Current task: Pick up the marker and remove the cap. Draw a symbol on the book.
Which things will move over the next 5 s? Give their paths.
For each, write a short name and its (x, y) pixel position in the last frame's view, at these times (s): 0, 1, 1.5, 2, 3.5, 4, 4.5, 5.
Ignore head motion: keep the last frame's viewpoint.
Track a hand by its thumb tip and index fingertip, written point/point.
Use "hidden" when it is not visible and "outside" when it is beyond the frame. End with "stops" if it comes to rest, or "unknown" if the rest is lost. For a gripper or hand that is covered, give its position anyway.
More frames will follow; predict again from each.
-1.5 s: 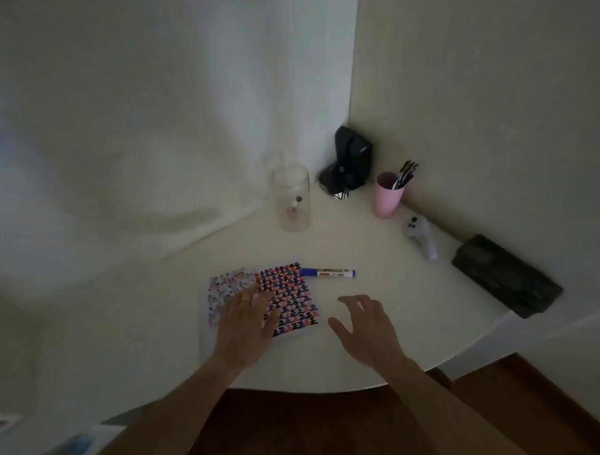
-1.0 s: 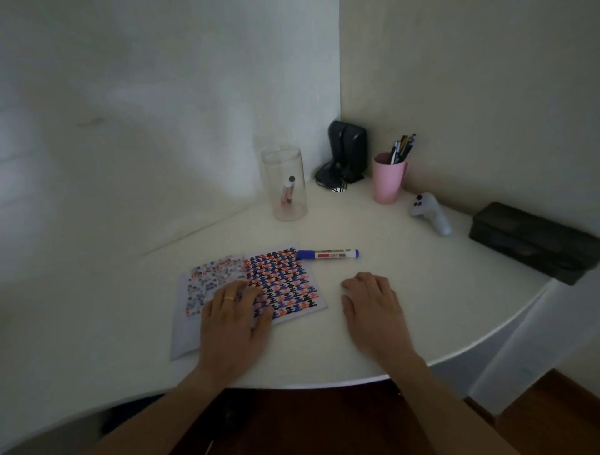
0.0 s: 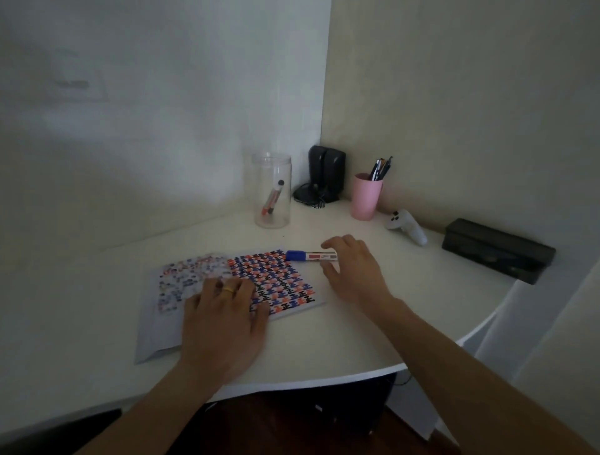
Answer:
white marker with blue end: (322, 256) (327, 247) (335, 246) (360, 245) (358, 274) stops
blue marker cap: (296, 255) (293, 256) (316, 260) (310, 262) (295, 282) stops
left hand: (262, 306)/(249, 296) (293, 255)/(292, 251) (310, 251)/(303, 276) (308, 264)/(290, 274) (298, 283)/(296, 272) stops
right hand: (323, 260)/(323, 244) (313, 241)/(307, 244) (313, 242)/(309, 255) (338, 234)/(338, 244) (326, 283)/(325, 283) (328, 284)/(327, 286) stops

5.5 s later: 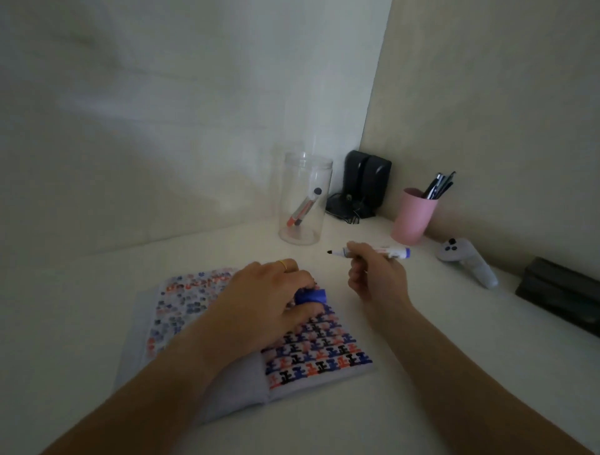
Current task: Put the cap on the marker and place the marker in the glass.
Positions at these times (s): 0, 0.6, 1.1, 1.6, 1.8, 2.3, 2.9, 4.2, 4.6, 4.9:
white marker with blue end: (372, 252) (342, 259) (325, 265) (328, 261) (333, 263) (322, 271) (311, 286) (334, 130) (321, 187) (306, 210)
blue marker cap: (310, 296) (275, 278) (279, 274) (290, 260) (293, 262) (284, 258) (344, 259) (365, 105) (320, 161) (318, 193)
left hand: (324, 303)/(316, 289) (281, 281)/(277, 269) (287, 276)/(284, 265) (287, 252)/(292, 260) (290, 258)/(296, 259) (291, 257)/(296, 242) (267, 261)/(269, 259) (261, 278)/(263, 282) stops
right hand: (347, 247)/(347, 251) (338, 257)/(332, 256) (323, 265)/(319, 263) (332, 264)/(324, 254) (335, 266)/(328, 255) (325, 273)/(321, 267) (324, 276)/(336, 251) (352, 115)/(371, 96) (320, 150)/(317, 150) (324, 155)/(322, 149)

